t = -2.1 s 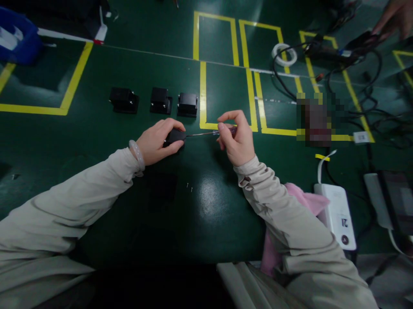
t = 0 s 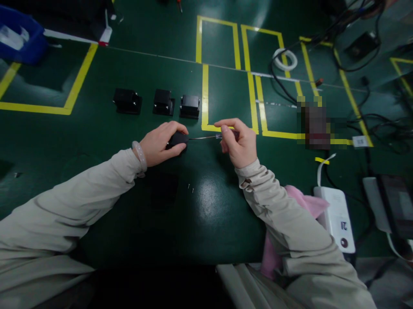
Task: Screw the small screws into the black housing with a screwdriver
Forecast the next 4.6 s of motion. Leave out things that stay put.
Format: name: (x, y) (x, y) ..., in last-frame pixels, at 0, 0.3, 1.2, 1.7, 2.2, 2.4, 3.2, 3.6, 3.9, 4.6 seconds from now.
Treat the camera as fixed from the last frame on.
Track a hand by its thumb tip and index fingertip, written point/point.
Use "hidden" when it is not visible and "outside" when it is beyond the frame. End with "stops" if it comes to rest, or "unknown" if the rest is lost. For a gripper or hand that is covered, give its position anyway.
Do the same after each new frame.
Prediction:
right hand: (221, 124)/(215, 127) (220, 125)/(214, 125) (219, 126)/(218, 124) (220, 125)/(216, 126) (221, 125)/(216, 128) (220, 125)/(216, 128) (220, 126)/(218, 128) (221, 125)/(219, 128) (221, 125)/(219, 125) (218, 127)/(221, 122)

